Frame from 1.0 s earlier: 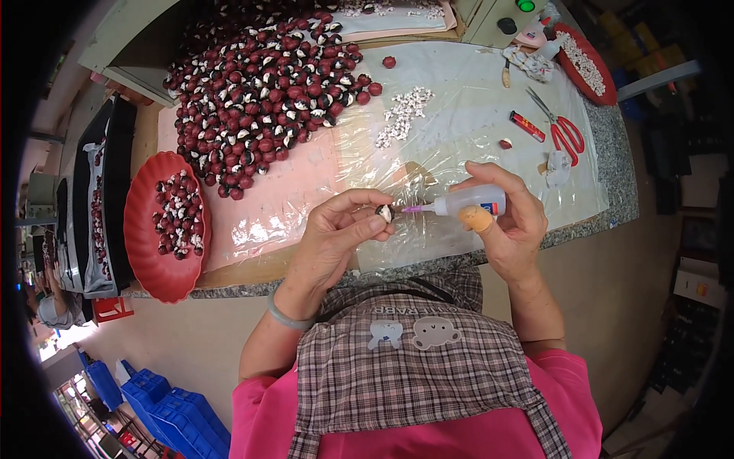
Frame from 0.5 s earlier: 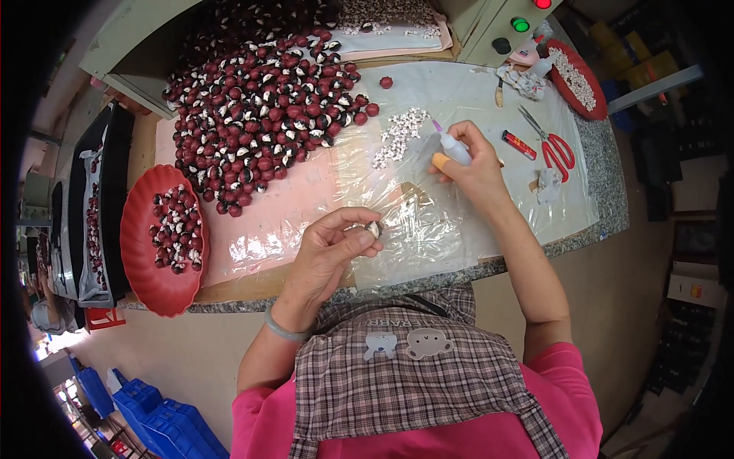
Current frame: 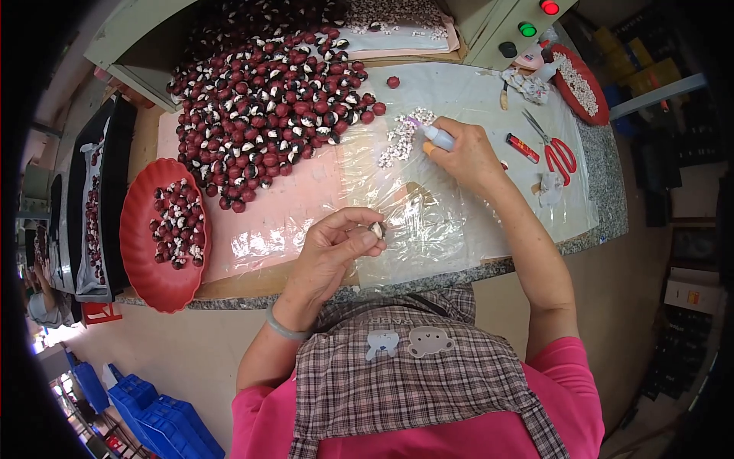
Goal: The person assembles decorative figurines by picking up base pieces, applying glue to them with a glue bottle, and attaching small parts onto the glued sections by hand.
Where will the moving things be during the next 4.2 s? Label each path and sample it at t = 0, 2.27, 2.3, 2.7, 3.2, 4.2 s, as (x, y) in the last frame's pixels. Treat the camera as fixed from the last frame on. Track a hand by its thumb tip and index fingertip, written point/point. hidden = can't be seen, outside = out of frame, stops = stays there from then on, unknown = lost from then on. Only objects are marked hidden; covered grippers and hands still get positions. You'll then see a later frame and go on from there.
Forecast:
glue bottle with purple nozzle: (438, 138) (455, 205) (454, 205) (452, 221) (448, 233) (470, 212)
red, black and white figurine base: (377, 229) (392, 223) (394, 224) (397, 226) (397, 228) hidden
left hand: (371, 234)/(378, 216) (391, 231)/(395, 210) (391, 232)/(395, 210) (398, 239)/(399, 212) (398, 236)/(401, 213) (391, 142)/(409, 135)
right hand: (431, 146)/(432, 136) (427, 216)/(418, 210) (426, 217)/(418, 211) (417, 226)/(416, 217) (415, 230)/(415, 219) (469, 216)/(469, 196)

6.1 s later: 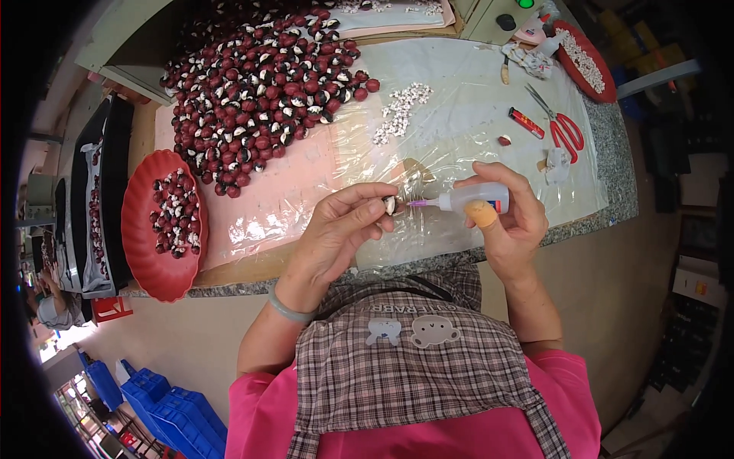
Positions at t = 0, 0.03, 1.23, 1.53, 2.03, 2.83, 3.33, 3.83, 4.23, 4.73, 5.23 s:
glue bottle with purple nozzle: (475, 199) (478, 197) (432, 136) (437, 173) (432, 205) (435, 202) (425, 198) (455, 197) (454, 199) (458, 187) (456, 202)
red, black and white figurine base: (390, 205) (387, 204) (364, 199) (374, 199) (383, 208) (379, 205) (359, 205) hidden hidden hidden hidden
small white figurine part: hidden hidden (406, 154) (398, 196) (390, 207) (389, 205) (371, 205) hidden hidden hidden hidden
red, black and white figurine base: hidden hidden hidden hidden hidden hidden hidden hidden (289, 124) (363, 195) (370, 202)
left hand: (379, 203)/(393, 187) (377, 203)/(392, 187) (359, 202)/(371, 185) (371, 204)/(383, 183) (386, 219)/(391, 200) (377, 210)/(383, 190) (358, 215)/(362, 196) (255, 148)/(252, 127) (292, 132)/(286, 114) (357, 200)/(366, 180) (363, 207)/(369, 184)
right hand: (468, 203)/(477, 165) (471, 200)/(479, 164) (414, 154)/(411, 150) (409, 191)/(402, 185) (401, 211)/(402, 202) (398, 208)/(402, 202) (389, 209)/(391, 199) (423, 202)/(423, 191) (426, 208)/(428, 184) (440, 198)/(444, 164) (449, 209)/(461, 158)

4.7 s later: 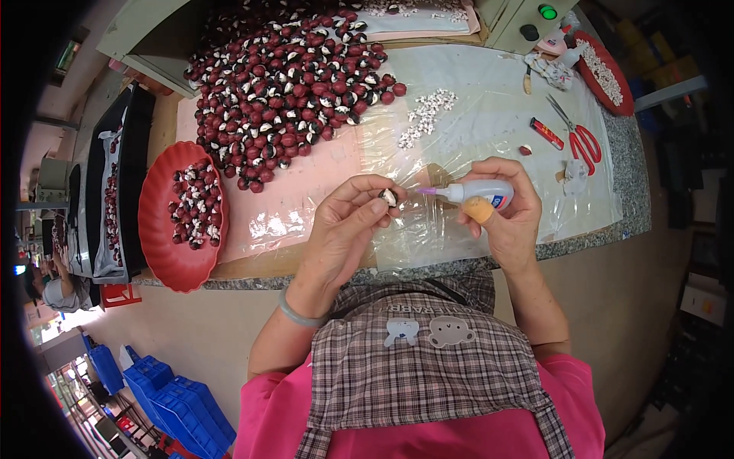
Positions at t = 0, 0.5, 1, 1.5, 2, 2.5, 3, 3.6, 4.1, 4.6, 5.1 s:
glue bottle with purple nozzle: (482, 194) (479, 209) (472, 211) (479, 186) (427, 151) (431, 146) (443, 189) (445, 215) (455, 206) (466, 206) (469, 198)
red, black and white figurine base: (389, 197) (395, 205) (397, 206) (372, 201) (358, 202) (366, 203) (388, 209) (395, 215) (379, 197) hidden hidden
small white figurine part: hidden hidden hidden hidden hidden hidden (403, 203) (403, 212) (389, 196) hidden hidden
left hand: (383, 202)/(392, 183) (388, 209)/(394, 187) (392, 210)/(399, 190) (365, 204)/(373, 185) (350, 207)/(359, 187) (360, 207)/(368, 189) (386, 216)/(388, 196) (400, 226)/(398, 200) (384, 210)/(385, 184) (324, 107)/(337, 85) (362, 182)/(374, 161)
right hand: (464, 204)/(469, 170) (473, 215)/(486, 166) (458, 219)/(475, 175) (473, 196)/(483, 163) (418, 155)/(423, 139) (427, 152)/(429, 143) (411, 196)/(408, 196) (414, 211)/(411, 206) (426, 204)/(420, 181) (435, 206)/(432, 197) (463, 201)/(459, 180)

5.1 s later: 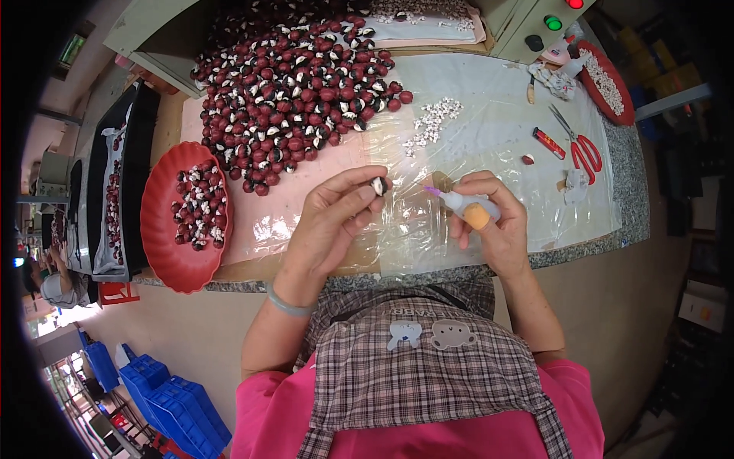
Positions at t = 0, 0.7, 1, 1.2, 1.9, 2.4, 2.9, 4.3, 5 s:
glue bottle with purple nozzle: (473, 207) (476, 215) (474, 217) (470, 218) (449, 165) (437, 150) (432, 122) (432, 234) (423, 248)
red, black and white figurine base: (378, 186) (397, 210) (398, 212) (399, 213) (363, 216) (359, 231) (312, 257) (379, 241) (377, 239)
left hand: (368, 188)/(380, 168) (390, 215)/(401, 195) unknown
right hand: (466, 209)/(463, 188) (468, 221)/(479, 178) (462, 225)/(475, 183) (457, 226)/(471, 184) (438, 176)/(442, 154) (434, 151)/(424, 141) (430, 139)/(423, 119) (400, 248)/(399, 233) (392, 244)/(390, 233)

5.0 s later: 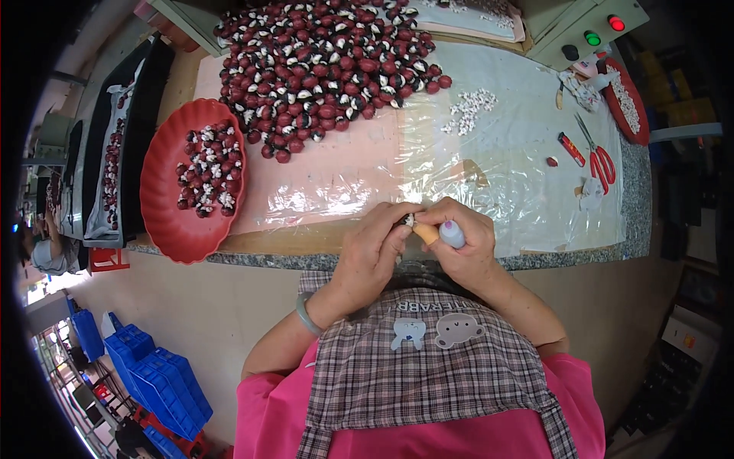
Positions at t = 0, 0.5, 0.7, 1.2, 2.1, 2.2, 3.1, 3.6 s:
glue bottle with purple nozzle: (452, 234) (472, 214) (468, 220) (480, 206) (515, 190) (515, 191) (496, 213) (504, 211)
red, black and white figurine base: (406, 220) (383, 193) (373, 181) (344, 149) (387, 200) stops
small white figurine part: (412, 219) (385, 192) (373, 180) (339, 147) (379, 203) stops
red, black and white figurine base: hidden hidden hidden (380, 145) (416, 202) stops
left hand: (404, 230)/(414, 209) (352, 120)/(345, 98) (361, 113)/(353, 93) (370, 146)/(375, 137) (404, 200)/(418, 186) (404, 201)/(418, 186) (411, 206)/(423, 191) (406, 205)/(416, 187)
right hand: (421, 227)/(420, 216) (440, 218)/(441, 199) (440, 219)/(442, 201) (454, 210)/(462, 184) (499, 196)/(519, 161) (498, 199)/(518, 160) (485, 218)/(502, 179) (494, 217)/(508, 184)

